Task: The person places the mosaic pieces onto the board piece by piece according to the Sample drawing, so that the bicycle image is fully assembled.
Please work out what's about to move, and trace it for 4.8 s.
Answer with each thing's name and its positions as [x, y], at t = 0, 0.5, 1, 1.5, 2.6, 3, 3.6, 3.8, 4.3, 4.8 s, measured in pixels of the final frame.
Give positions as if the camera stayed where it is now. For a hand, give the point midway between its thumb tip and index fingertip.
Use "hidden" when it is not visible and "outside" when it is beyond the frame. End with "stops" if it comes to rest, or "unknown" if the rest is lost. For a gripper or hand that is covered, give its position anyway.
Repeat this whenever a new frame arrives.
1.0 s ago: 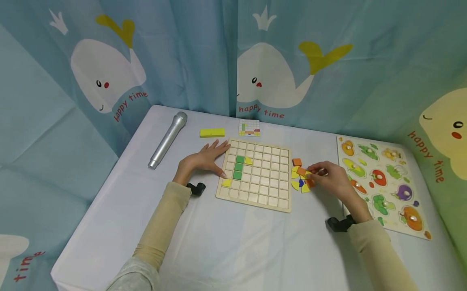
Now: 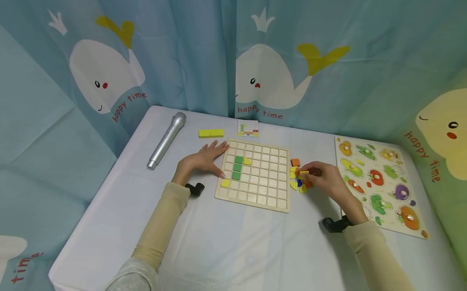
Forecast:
yellow quarter-circle mosaic piece: [304, 172] [292, 171] [276, 172] [262, 173] [238, 182] [234, 184] stops
right hand: [311, 174] [300, 171] [284, 174] [271, 173] [245, 179] [242, 181] [242, 182] [242, 182] [252, 177] [274, 168]

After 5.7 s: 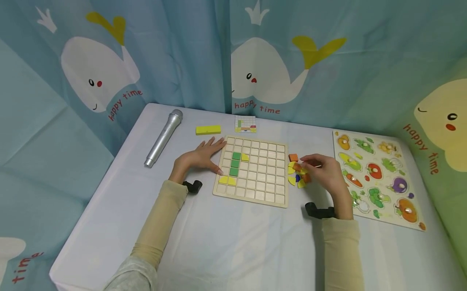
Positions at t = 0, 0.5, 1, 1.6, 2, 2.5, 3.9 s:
yellow quarter-circle mosaic piece: [305, 170] [305, 170] [306, 169] [308, 166] [299, 163] [281, 163] [232, 182]
right hand: [311, 163] [316, 169] [317, 170] [317, 164] [309, 159] [290, 161] [239, 178]

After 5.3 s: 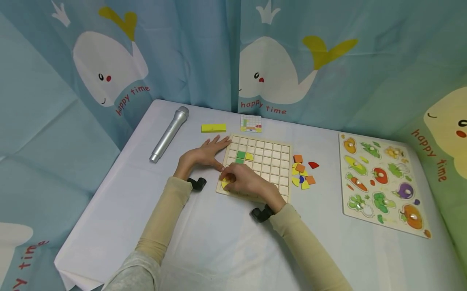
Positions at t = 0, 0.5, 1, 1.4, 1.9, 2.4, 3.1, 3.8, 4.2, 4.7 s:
yellow quarter-circle mosaic piece: [296, 181] [296, 181] [296, 181] [296, 181] [296, 181] [296, 180] [296, 182] [279, 183] [264, 185] [249, 185]
right hand: [231, 185] [241, 181] [265, 181] [287, 184] [304, 182] [306, 181] [305, 183] [291, 183] [277, 184] [261, 184]

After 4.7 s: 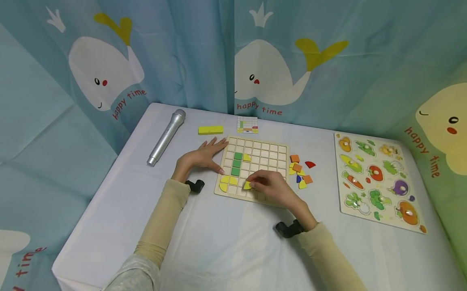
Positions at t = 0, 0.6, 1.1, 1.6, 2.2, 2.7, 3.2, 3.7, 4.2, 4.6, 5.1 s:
yellow quarter-circle mosaic piece: [247, 186] [235, 188] stops
right hand: [258, 184] [246, 186] [243, 187] [244, 185] [268, 185] [290, 184] [307, 179] [311, 175] [310, 170] [308, 170] [306, 172]

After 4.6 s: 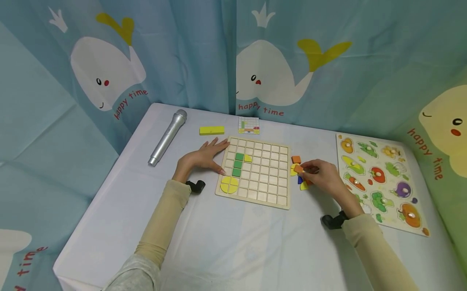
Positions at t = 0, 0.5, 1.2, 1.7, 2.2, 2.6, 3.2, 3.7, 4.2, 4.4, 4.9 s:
orange square mosaic piece: [298, 169] [295, 171] [277, 172] [262, 176] [248, 182] [244, 182] stops
right hand: [310, 171] [308, 173] [289, 173] [275, 177] [259, 183] [254, 184] [256, 183] [258, 183] [277, 175] [288, 169] [306, 161]

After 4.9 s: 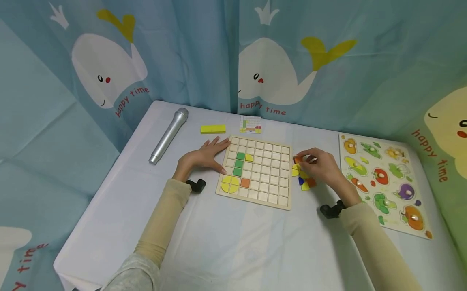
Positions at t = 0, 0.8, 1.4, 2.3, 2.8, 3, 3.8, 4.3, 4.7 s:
orange square mosaic piece: [297, 159] [298, 159] [301, 158] [278, 173] [263, 181] [258, 183] [254, 184] stops
right hand: [308, 161] [310, 161] [314, 160] [291, 176] [276, 182] [270, 184] [265, 185] [282, 180] [298, 177]

